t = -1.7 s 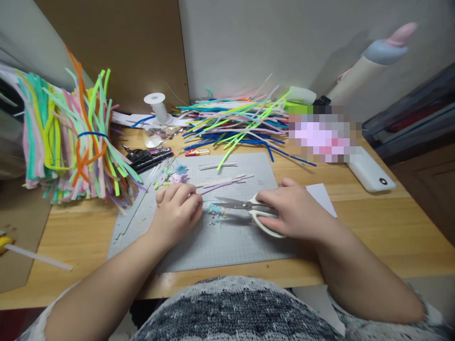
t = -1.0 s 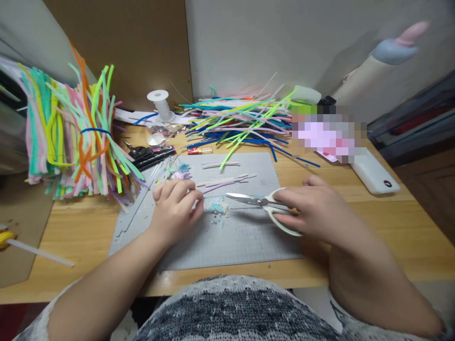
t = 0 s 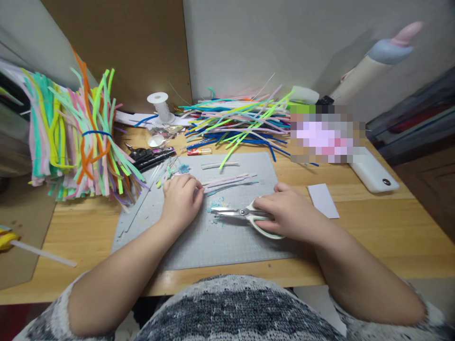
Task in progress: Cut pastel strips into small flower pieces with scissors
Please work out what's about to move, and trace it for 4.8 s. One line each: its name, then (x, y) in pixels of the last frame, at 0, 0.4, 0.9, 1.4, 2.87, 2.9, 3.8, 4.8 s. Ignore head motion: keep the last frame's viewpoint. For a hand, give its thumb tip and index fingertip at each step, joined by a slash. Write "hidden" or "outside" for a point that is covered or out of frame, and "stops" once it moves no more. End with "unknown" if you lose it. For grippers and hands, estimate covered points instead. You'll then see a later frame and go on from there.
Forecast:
white-handled scissors: (247, 214) (256, 183) (246, 197) (244, 198) (239, 203) stops
lilac pipe cleaner piece: (225, 182) (214, 186) (196, 187) (199, 189) (201, 191) (201, 191) (201, 191) (199, 195)
left hand: (201, 189)/(201, 190) (192, 190)/(191, 192) (174, 186)/(170, 185) (179, 190)/(173, 187) (180, 188)/(182, 186) (180, 188)/(183, 186) (177, 186)/(182, 185) (174, 184)/(173, 185)
right hand: (258, 219)/(265, 218) (259, 195)/(263, 189) (251, 206)/(252, 196) (248, 209)/(250, 199) (244, 214)/(248, 206) stops

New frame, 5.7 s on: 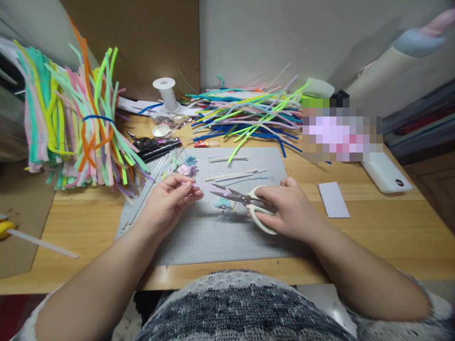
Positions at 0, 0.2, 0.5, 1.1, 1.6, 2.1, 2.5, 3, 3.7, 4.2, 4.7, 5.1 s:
lilac pipe cleaner piece: (215, 190) (215, 190) (215, 191) (216, 193) (219, 194) (219, 194) (219, 195) (220, 196) (224, 200) (225, 201) (222, 200) (222, 199)
left hand: (196, 184)/(193, 183) (195, 183)/(192, 182) (192, 182)/(190, 180) (188, 179)/(185, 179) (200, 189)/(195, 188) (199, 188)/(194, 186) (200, 188)/(196, 187) (201, 187)/(196, 187) (206, 193)/(199, 191) (205, 194)/(203, 192) (203, 191)/(200, 190) (201, 191)/(200, 189)

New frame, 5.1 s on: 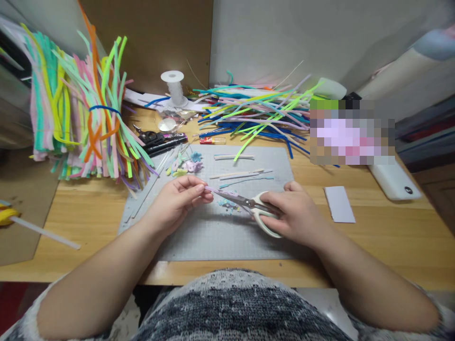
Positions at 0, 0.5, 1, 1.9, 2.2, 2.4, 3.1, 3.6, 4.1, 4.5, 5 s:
white-handled scissors: (252, 205) (252, 205) (256, 202) (253, 202) (254, 205) (260, 198) (258, 196) (257, 197) (257, 198) (257, 199) (257, 195)
lilac pipe cleaner piece: (228, 197) (228, 197) (228, 200) (214, 189) (215, 191) (212, 182) (209, 181) (210, 181) (209, 180) (211, 182) (213, 183)
left hand: (208, 187)/(206, 186) (208, 188)/(206, 187) (207, 187)/(202, 186) (196, 176)/(192, 178) (198, 181)/(194, 179) (188, 174)/(185, 172) (187, 169)/(183, 172) (188, 169)/(184, 171) (188, 171)/(185, 171) (191, 173)/(188, 173) (195, 177)/(192, 177)
right hand: (259, 213)/(263, 209) (258, 214)/(263, 211) (259, 214)/(264, 210) (260, 211)/(267, 210) (260, 214)/(265, 210) (265, 209)/(270, 201) (265, 205)/(270, 198) (263, 207)/(268, 202) (262, 207)/(269, 205) (263, 210)/(268, 202) (264, 203)/(270, 197)

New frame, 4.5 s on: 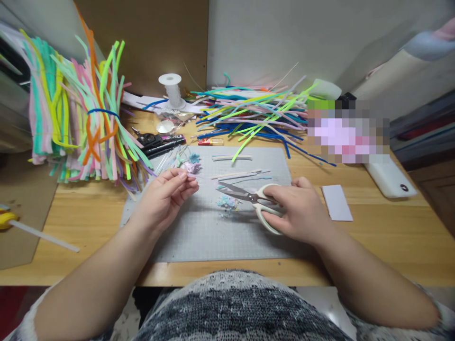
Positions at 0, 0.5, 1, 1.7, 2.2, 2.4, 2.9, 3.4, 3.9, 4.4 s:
lilac pipe cleaner piece: (209, 183) (211, 184) (214, 186) (213, 187) (214, 188) (215, 188) (214, 188) (213, 188) (216, 190) (216, 191)
left hand: (189, 174)/(186, 175) (193, 178)/(191, 178) (197, 182)/(194, 180) (195, 181)/(192, 179) (199, 182)/(195, 181) (198, 183)/(195, 180) (197, 181)/(194, 181) (198, 180)/(195, 181) (203, 185)/(199, 185) (202, 184)/(199, 185)

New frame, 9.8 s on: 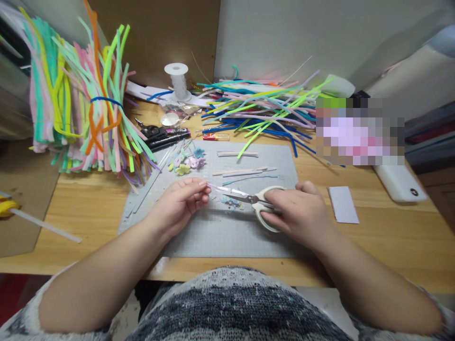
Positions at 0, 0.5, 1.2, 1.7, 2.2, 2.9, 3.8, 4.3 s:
white-handled scissors: (256, 200) (258, 198) (259, 198) (270, 191) (270, 196) (269, 197) (269, 191) (268, 191)
lilac pipe cleaner piece: (221, 189) (217, 185) (215, 182) (215, 182) (217, 181) (214, 180) stops
left hand: (210, 183)/(206, 188) (205, 177)/(200, 182) (199, 169)/(195, 172) (197, 169)/(192, 170) (197, 172)/(192, 170) (195, 167)/(189, 167) stops
right hand: (262, 208)/(268, 205) (265, 207)/(272, 207) (266, 206)/(274, 206) (276, 203)/(281, 196) (279, 207)/(282, 198) (278, 206)/(282, 201) (277, 200)/(282, 194) (277, 199)/(281, 193)

